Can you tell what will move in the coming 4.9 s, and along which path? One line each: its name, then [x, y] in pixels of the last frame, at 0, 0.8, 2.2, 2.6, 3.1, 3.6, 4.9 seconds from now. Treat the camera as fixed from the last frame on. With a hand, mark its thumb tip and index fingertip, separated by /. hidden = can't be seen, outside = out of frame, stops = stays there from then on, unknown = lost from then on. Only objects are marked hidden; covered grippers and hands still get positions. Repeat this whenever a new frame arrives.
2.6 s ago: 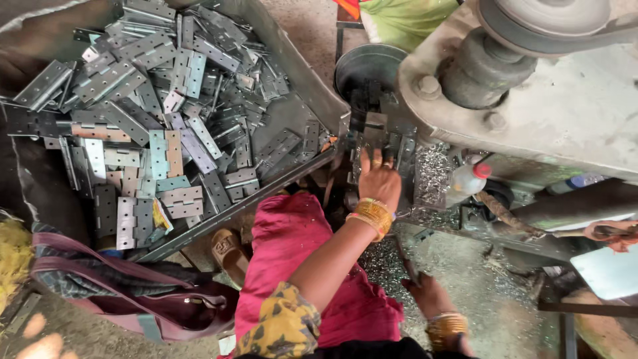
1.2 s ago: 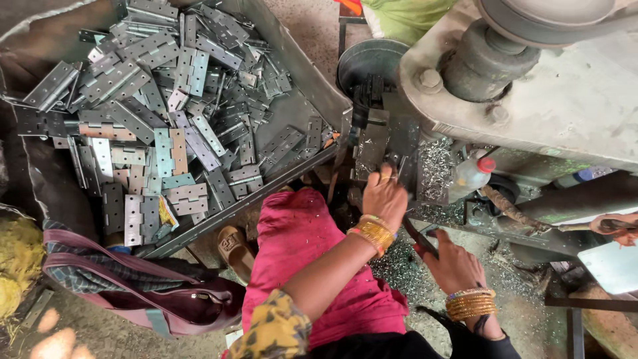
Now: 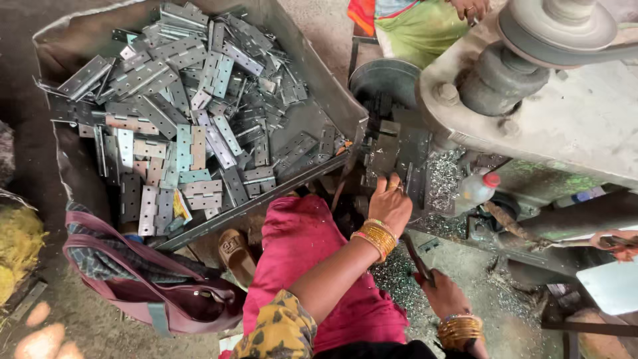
metal pipe lever handle: [418, 261] [413, 254] [421, 258] [420, 251] [406, 272] [411, 265] [424, 264]
steel hinge: [402, 182] [404, 149] [413, 140] [413, 140] [413, 140] [413, 140] hidden
dark steel hinge: [294, 153] [294, 153] [343, 159] [401, 188] [398, 179] [398, 164] [415, 147]
left hand: [400, 199]/[395, 197] [398, 183]/[395, 184] [326, 164]/[330, 151] [399, 211]/[396, 207] [397, 200]/[396, 193] [396, 188]/[396, 184] [424, 190]/[422, 185]
right hand: [413, 275]/[422, 281] [410, 282]/[417, 284] [436, 260]/[445, 257] [421, 261]/[435, 257] [406, 286]/[414, 287] [409, 285]/[418, 291] [435, 265]/[441, 253]

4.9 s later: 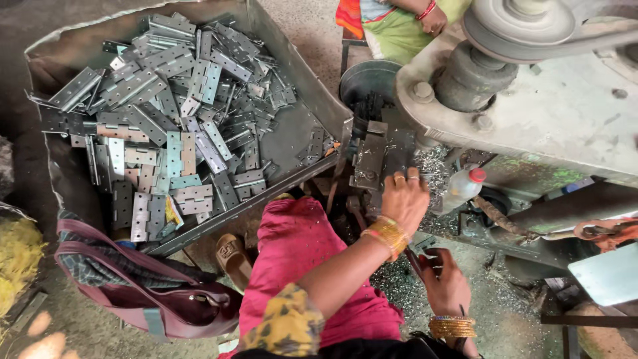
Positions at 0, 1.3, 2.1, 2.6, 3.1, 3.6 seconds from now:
metal pipe lever handle: [415, 262] [421, 252] [405, 258] [410, 256] [396, 259] [392, 263]
steel hinge: hidden [408, 182] [389, 172] [396, 161] [386, 161] [386, 159]
left hand: [412, 190]/[410, 185] [398, 190]/[397, 179] [392, 198]/[390, 191] [390, 194]/[388, 188] [382, 189]/[383, 175] [387, 179]/[390, 161]
right hand: [425, 263]/[431, 252] [418, 268]/[422, 256] [404, 280]/[412, 278] [404, 283]/[411, 285] [399, 281]/[406, 280] [396, 281]/[404, 282]

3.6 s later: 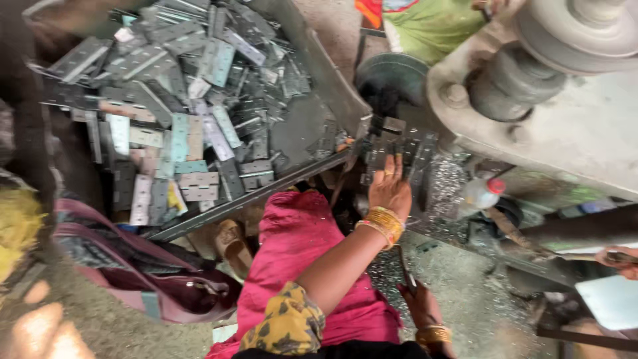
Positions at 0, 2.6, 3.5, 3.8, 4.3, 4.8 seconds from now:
metal pipe lever handle: [406, 269] [453, 252] stops
steel hinge: [404, 158] [419, 151] stops
small bunch of steel hinges: hidden [255, 115] [312, 122] [345, 209] [382, 216] [396, 214]
steel hinge: hidden hidden hidden hidden [400, 231] [416, 224]
left hand: [403, 178]/[407, 159] [272, 133]/[272, 132] [299, 134]/[293, 118] [339, 217]/[345, 197] [381, 224]/[390, 216] [392, 215]/[396, 198]
right hand: [401, 282]/[409, 283] [423, 263]/[431, 261] [410, 254]/[424, 234] [364, 246]/[370, 212] [412, 251]/[412, 231] [411, 239]/[431, 209]

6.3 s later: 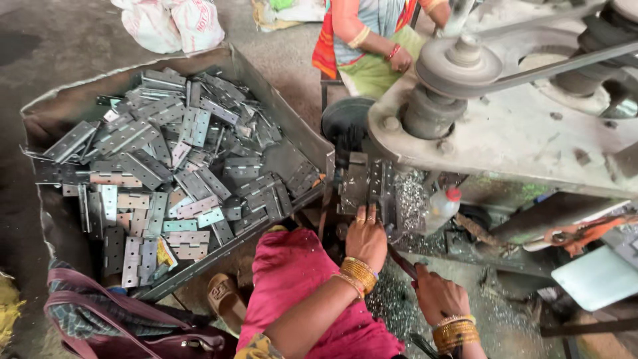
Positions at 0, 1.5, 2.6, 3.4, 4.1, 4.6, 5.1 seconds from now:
metal pipe lever handle: [403, 263] [391, 279] [400, 256] [404, 255] [395, 279] [395, 274] [398, 264]
small bunch of steel hinges: hidden hidden hidden [372, 209] [370, 190] [367, 187] [370, 167]
steel hinge: [377, 206] [366, 178] hidden hidden hidden hidden hidden
left hand: [376, 225]/[375, 217] [369, 199]/[367, 193] [369, 221]/[368, 207] [365, 236]/[363, 227] [373, 214]/[370, 207] [369, 207]/[367, 199] [370, 198]/[368, 193]
right hand: [413, 274]/[419, 265] [390, 287]/[401, 288] [420, 258]/[425, 239] [394, 253]/[403, 237] [398, 293]/[409, 296] stops

